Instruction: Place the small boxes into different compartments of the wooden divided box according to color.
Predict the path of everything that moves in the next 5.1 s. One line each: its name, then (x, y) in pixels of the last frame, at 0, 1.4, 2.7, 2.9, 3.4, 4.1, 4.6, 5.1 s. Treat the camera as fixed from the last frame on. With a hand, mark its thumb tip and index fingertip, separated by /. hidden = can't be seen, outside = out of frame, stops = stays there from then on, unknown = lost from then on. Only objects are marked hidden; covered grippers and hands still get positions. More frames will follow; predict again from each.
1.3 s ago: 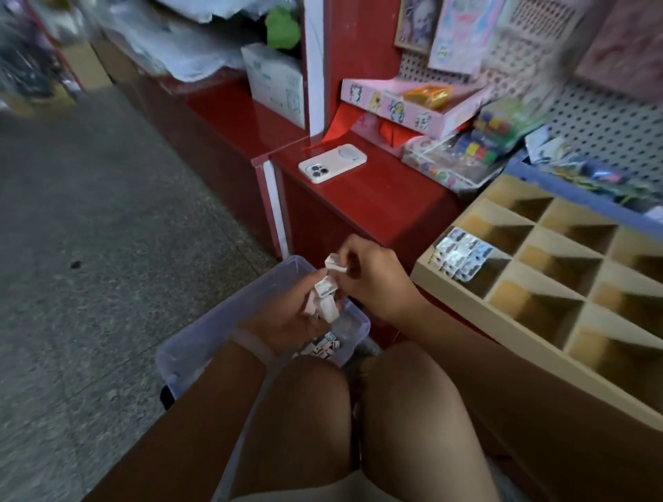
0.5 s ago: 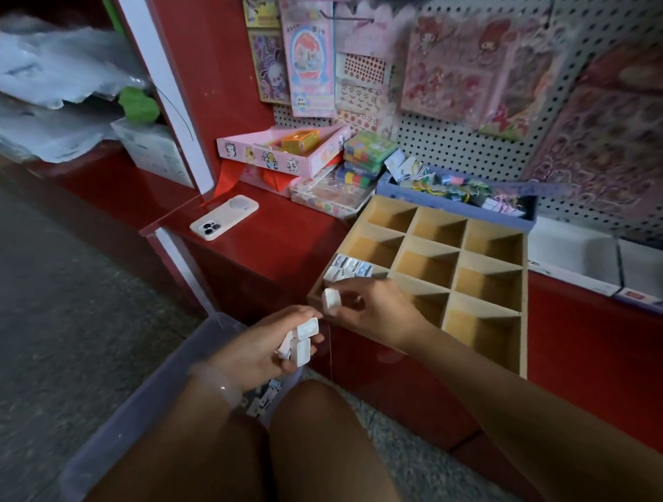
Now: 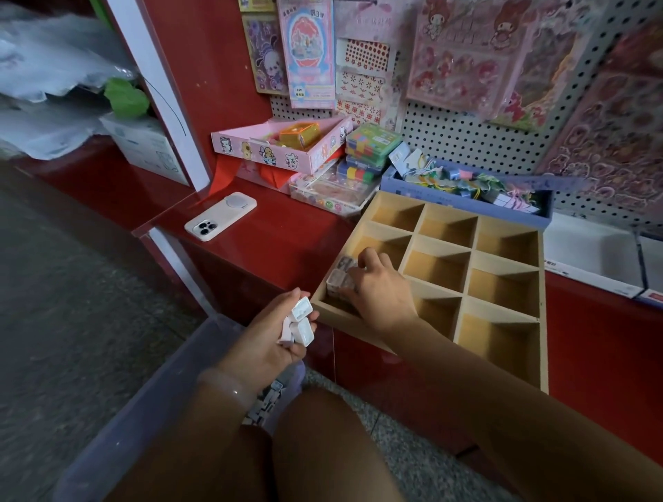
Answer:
small white box: hidden hidden (392, 292) (413, 314) (402, 300) hidden hidden (406, 297)
small pink box: hidden hidden hidden hidden hidden (381, 313) (395, 309) (425, 308)
handful of small boxes: (297, 324) (299, 321) (331, 322) (334, 327) (339, 325) (363, 341) stops
left hand: (301, 292)/(313, 298) (298, 290)/(311, 289) (340, 296)/(348, 291) (344, 298)/(351, 291) (351, 299)/(361, 290) (387, 313)/(397, 301) (388, 308)/(393, 298) (385, 307)/(388, 301)
right hand: (338, 283)/(351, 270) (358, 287)/(367, 276) (393, 302)/(393, 276) (406, 316)/(410, 297) (401, 294)/(405, 293) (376, 326)/(373, 293) (382, 324)/(394, 290) (418, 305)/(428, 294)

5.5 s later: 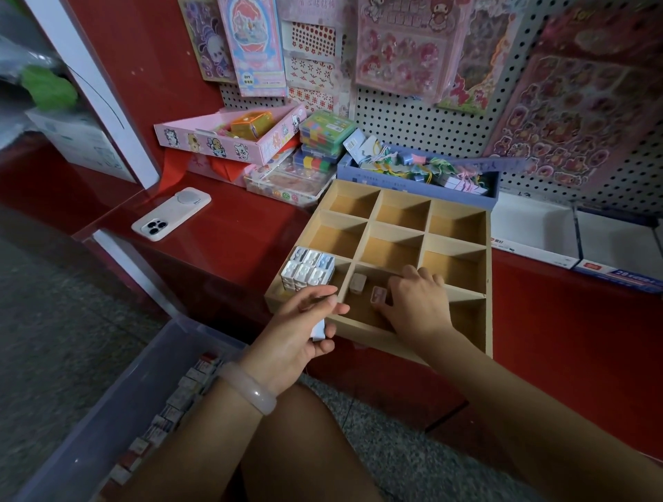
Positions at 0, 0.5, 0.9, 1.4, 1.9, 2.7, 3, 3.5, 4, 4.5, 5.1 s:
small blue box: hidden (318, 321) (329, 317) (348, 309) (375, 290) (385, 289) (385, 289) hidden hidden hidden (355, 293)
small pink box: hidden (305, 324) (308, 321) (324, 336) (329, 332) (317, 329) (317, 317) (329, 316) (354, 302) (350, 299) (334, 302)
left hand: (336, 299)/(342, 290) (327, 291)/(339, 288) (330, 292)/(346, 281) (343, 309)/(350, 295) (347, 299)/(353, 288) (334, 296)/(342, 292) (333, 287)/(337, 286) (323, 278)/(352, 275) (303, 307)/(301, 270) (295, 315)/(294, 278) (162, 334)/(153, 314)
right hand: (374, 289)/(389, 284) (367, 285)/(381, 282) (330, 333)/(320, 295) (348, 324)/(347, 299) (370, 301)/(376, 280) (387, 284)/(394, 281) (381, 285)/(395, 282) (333, 327)/(324, 298) (349, 297)/(350, 279) (346, 300)/(354, 284) (179, 327)/(188, 319)

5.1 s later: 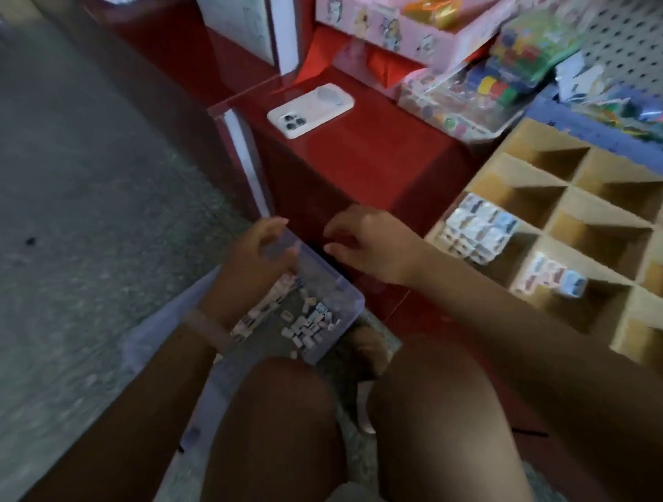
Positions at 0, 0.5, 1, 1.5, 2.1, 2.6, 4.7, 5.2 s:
small white box: hidden hidden hidden hidden hidden hidden (472, 296) (624, 316)
handful of small boxes: hidden hidden hidden hidden (310, 330) (318, 321) (397, 296) (521, 284)
left hand: (298, 246)/(292, 221) (268, 337)/(262, 327) (262, 407)/(267, 397) (293, 370)/(291, 360) (321, 339)/(305, 322) (324, 336)/(325, 330) (425, 257)/(407, 230) (565, 265)/(558, 230)
right hand: (323, 246)/(326, 238) (290, 306)/(281, 292) (303, 309)/(301, 305) (303, 322)/(297, 309) (308, 315)/(307, 313) (302, 316)/(297, 308) (432, 301)/(450, 263) (563, 313)/(572, 276)

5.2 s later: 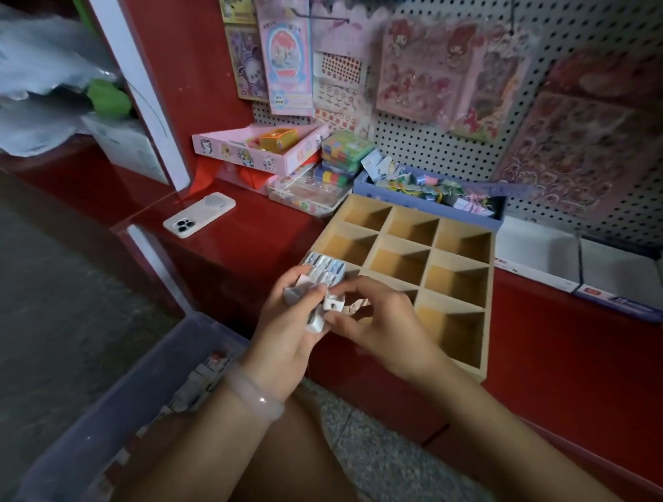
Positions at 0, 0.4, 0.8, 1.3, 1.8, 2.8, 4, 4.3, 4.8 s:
small white box: (334, 303) (380, 294) (375, 309) (369, 306) stops
small pink box: hidden hidden hidden hidden (330, 289) (360, 294) (388, 315) stops
handful of small boxes: (308, 302) (311, 303) (295, 305) (304, 306) (331, 309) (331, 322) (334, 324) (332, 324) (328, 322)
left hand: (323, 284)/(322, 265) (328, 292)/(325, 270) (312, 291)/(309, 272) (320, 292)/(316, 270) (348, 299)/(351, 270) (347, 303)/(350, 296) (349, 309)/(355, 299) (346, 309)/(351, 298) (344, 307)/(349, 294)
right hand: (323, 312)/(325, 290) (371, 303)/(375, 277) (372, 310)/(371, 285) (368, 303)/(373, 292) (350, 277)/(343, 280) (358, 300)/(354, 289) (378, 305)/(391, 297) (378, 302)/(395, 305) (383, 306)/(390, 299)

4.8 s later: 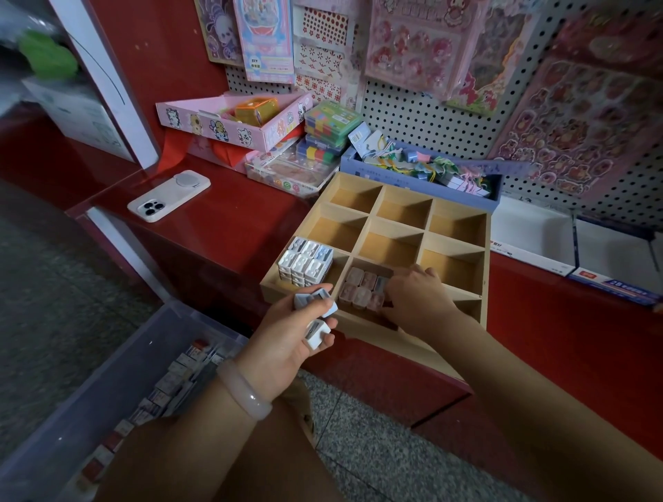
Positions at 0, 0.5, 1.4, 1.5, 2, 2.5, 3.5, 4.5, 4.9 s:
small blue box: hidden (329, 301) (357, 277) (359, 275) (354, 279) (355, 274) (356, 269) stops
small blue box: hidden hidden hidden hidden hidden hidden (335, 297) (368, 275) hidden
handful of small boxes: (316, 316) (314, 327) (292, 318) (294, 320) (295, 322) (301, 323) (325, 327) hidden hidden
left hand: (334, 299)/(338, 284) (342, 303)/(345, 298) (315, 294)/(320, 285) (317, 295)/(322, 287) (318, 297)/(322, 288) (322, 298)/(328, 288) (329, 274)/(356, 285) (311, 303)/(329, 283) (291, 277)/(325, 286)
right hand: (375, 296)/(382, 287) (330, 313)/(316, 283) (357, 277)/(355, 267) (356, 279)/(350, 263) (351, 285)/(355, 261) (356, 278)/(367, 275) (339, 304)/(324, 281) (364, 276)/(378, 271) (345, 270)/(354, 272)

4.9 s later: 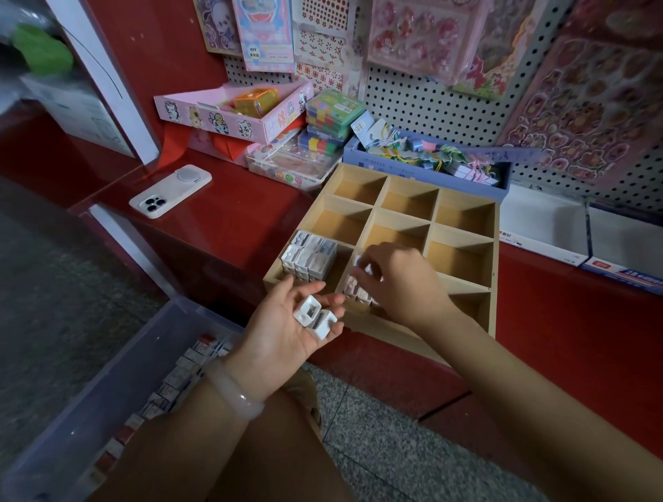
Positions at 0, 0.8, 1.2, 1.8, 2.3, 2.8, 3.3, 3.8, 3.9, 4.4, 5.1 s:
small white box: (308, 311) (340, 291) (352, 291) (389, 275) (388, 274) (389, 271) (389, 271) hidden hidden hidden hidden
small white box: (324, 324) (315, 334) (321, 335) (315, 323) (316, 319) (323, 313) (337, 306) (367, 283) (362, 282) (354, 281) (351, 283)
left hand: (294, 273)/(329, 281) (335, 290)/(341, 297) (339, 292)/(346, 296) (317, 284)/(331, 276) (314, 288)/(328, 276) (315, 274)/(335, 269) (332, 290)/(355, 292) (297, 272)/(318, 272) (280, 271)/(301, 268) (262, 283)/(288, 275) (239, 277)/(265, 264)
right hand: (349, 264)/(359, 266) (336, 308)/(342, 284) (354, 304)/(355, 280) (386, 276)/(399, 261) (386, 274)/(395, 268) (320, 330)/(317, 293) (333, 297)/(333, 285) (365, 287)/(373, 260) (357, 286)/(366, 261) (356, 285)/(364, 254) (366, 267)/(379, 269)

